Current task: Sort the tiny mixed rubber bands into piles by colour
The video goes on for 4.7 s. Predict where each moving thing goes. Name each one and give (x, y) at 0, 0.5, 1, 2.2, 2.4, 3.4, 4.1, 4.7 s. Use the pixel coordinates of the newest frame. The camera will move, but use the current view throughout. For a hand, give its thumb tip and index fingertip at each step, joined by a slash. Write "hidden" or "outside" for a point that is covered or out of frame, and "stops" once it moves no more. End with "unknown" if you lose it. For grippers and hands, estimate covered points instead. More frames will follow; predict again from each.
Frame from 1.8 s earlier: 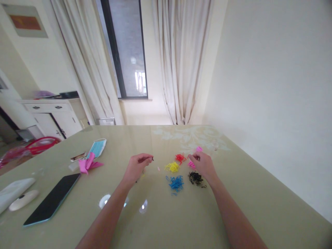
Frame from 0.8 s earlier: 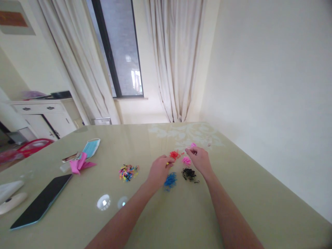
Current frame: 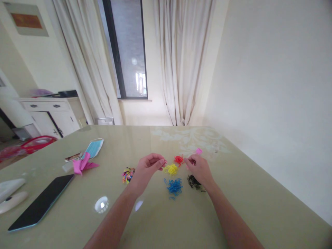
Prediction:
yellow rubber band: (164, 163) (188, 160) (176, 166) hidden hidden hidden hidden hidden
red rubber band: hidden hidden hidden (148, 159) (154, 154) hidden hidden hidden
black rubber band: hidden hidden hidden hidden hidden hidden (145, 167) (176, 164)
left hand: (165, 160)/(164, 161) (187, 163)/(186, 165) (175, 163)/(177, 165) (148, 159)/(150, 161) (155, 152)/(156, 151) (168, 158)/(171, 156) (143, 166)/(144, 168) (156, 168)/(156, 167)
right hand: (185, 158)/(189, 166) (192, 153)/(193, 161) (191, 153)/(192, 162) (186, 159)/(188, 167) (184, 159)/(185, 166) (190, 156)/(185, 158) (179, 160)/(174, 164) (178, 162)/(177, 167)

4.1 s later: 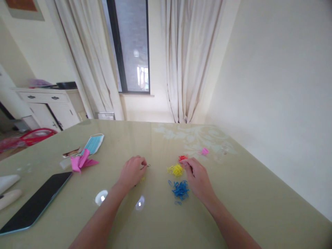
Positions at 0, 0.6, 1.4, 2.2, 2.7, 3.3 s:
black rubber band: (147, 166) (183, 166) (201, 179) hidden hidden hidden
left hand: (145, 164)/(146, 167) (160, 168)/(160, 167) (157, 165)/(154, 167) (159, 163)/(159, 166) (139, 174)/(141, 175) (139, 169)/(140, 172)
right hand: (184, 161)/(179, 164) (185, 165)/(184, 170) (201, 174)/(209, 182) (176, 169)/(176, 173) (180, 164)/(179, 168) (179, 168)/(176, 171)

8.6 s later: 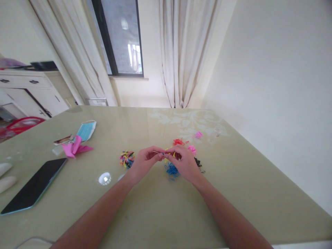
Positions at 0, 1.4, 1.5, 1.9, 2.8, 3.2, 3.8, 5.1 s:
blue rubber band: (164, 155) (176, 159) (175, 163) (176, 165) hidden hidden hidden hidden
red rubber band: hidden hidden hidden hidden (154, 150) (163, 153) (183, 147) hidden
left hand: (165, 154)/(165, 153) (136, 150)/(139, 150) (135, 149)/(139, 147) (135, 151)/(138, 150) (155, 147)/(153, 145) (162, 153)/(161, 148) (130, 154)/(134, 153) (164, 152)/(162, 152)
right hand: (165, 154)/(164, 155) (177, 156)/(178, 162) (176, 161)/(178, 167) (176, 164)/(178, 167) (166, 155)/(166, 156) (165, 153)/(166, 156) (186, 149)/(186, 150) (167, 154)/(167, 155)

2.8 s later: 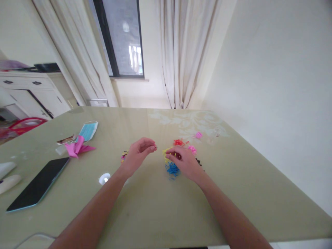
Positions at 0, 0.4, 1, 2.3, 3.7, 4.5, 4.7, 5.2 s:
red rubber band: (155, 149) (164, 153) (183, 146) hidden hidden hidden hidden hidden
red rubber band: hidden hidden hidden (165, 153) (179, 142) hidden hidden hidden
black rubber band: hidden hidden hidden hidden (154, 145) (171, 148) (178, 147) (189, 146)
left hand: (156, 147)/(154, 145) (163, 152)/(162, 148) (131, 154)/(135, 153) (164, 152)/(162, 151) (152, 146)/(154, 148) (157, 150)/(158, 149) (141, 151)/(139, 149) (135, 150)/(134, 153)
right hand: (167, 155)/(166, 155) (166, 153)/(166, 155) (186, 149)/(186, 149) (167, 153)/(168, 155) (180, 141)/(178, 143) (172, 147)/(173, 150) (181, 145)/(182, 148) (191, 144)/(191, 146)

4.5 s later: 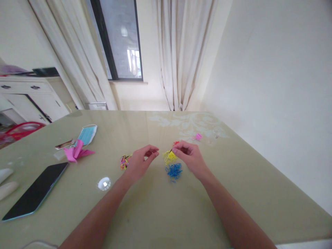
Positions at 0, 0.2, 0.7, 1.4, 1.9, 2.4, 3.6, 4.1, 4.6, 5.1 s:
black rubber band: (171, 151) (178, 149) (189, 148) (194, 159) hidden hidden hidden hidden hidden hidden
black rubber band: hidden hidden hidden hidden (160, 154) (166, 158) (192, 160) hidden hidden hidden
yellow rubber band: hidden hidden hidden hidden hidden hidden hidden (139, 144) (163, 156) (164, 157)
left hand: (157, 153)/(157, 152) (140, 154)/(139, 152) (134, 153)/(134, 156) (138, 150)/(140, 151) (159, 156)/(159, 153) (164, 157)/(164, 157) (131, 147)/(132, 148) (139, 145)/(140, 146) (163, 157)/(161, 155) (165, 159)/(163, 157)
right hand: (172, 150)/(173, 152) (180, 148)/(181, 151) (191, 147)/(191, 148) (193, 156)/(196, 159) (167, 156)/(167, 156) (168, 157)/(168, 159) (192, 157)/(201, 161) (173, 156)/(177, 160) (165, 158)/(165, 159) (166, 158)/(165, 160)

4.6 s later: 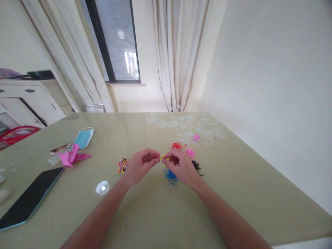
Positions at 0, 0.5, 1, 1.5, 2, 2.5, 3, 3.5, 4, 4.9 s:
yellow rubber band: (161, 158) (163, 159) (173, 152) (177, 146) (170, 155) hidden hidden hidden hidden hidden
black rubber band: hidden hidden hidden hidden (142, 152) (143, 153) (160, 156) (167, 152) (182, 144) hidden
yellow rubber band: hidden hidden hidden hidden hidden hidden hidden hidden (144, 160) (165, 159)
left hand: (161, 159)/(160, 157) (163, 161)/(161, 159) (151, 152)/(149, 152) (132, 156)/(134, 159) (140, 153)/(142, 153) (140, 154)/(142, 153) (159, 159)/(158, 157) (142, 158)/(144, 154) (140, 158)/(145, 159) (162, 162)/(160, 159)
right hand: (163, 160)/(163, 161) (164, 160)/(164, 162) (175, 151)/(175, 154) (179, 147)/(178, 149) (171, 155)/(171, 156) (167, 158)/(166, 160) (162, 156)/(162, 158) (170, 153)/(171, 155) (185, 145)/(185, 149) (169, 158)/(169, 160)

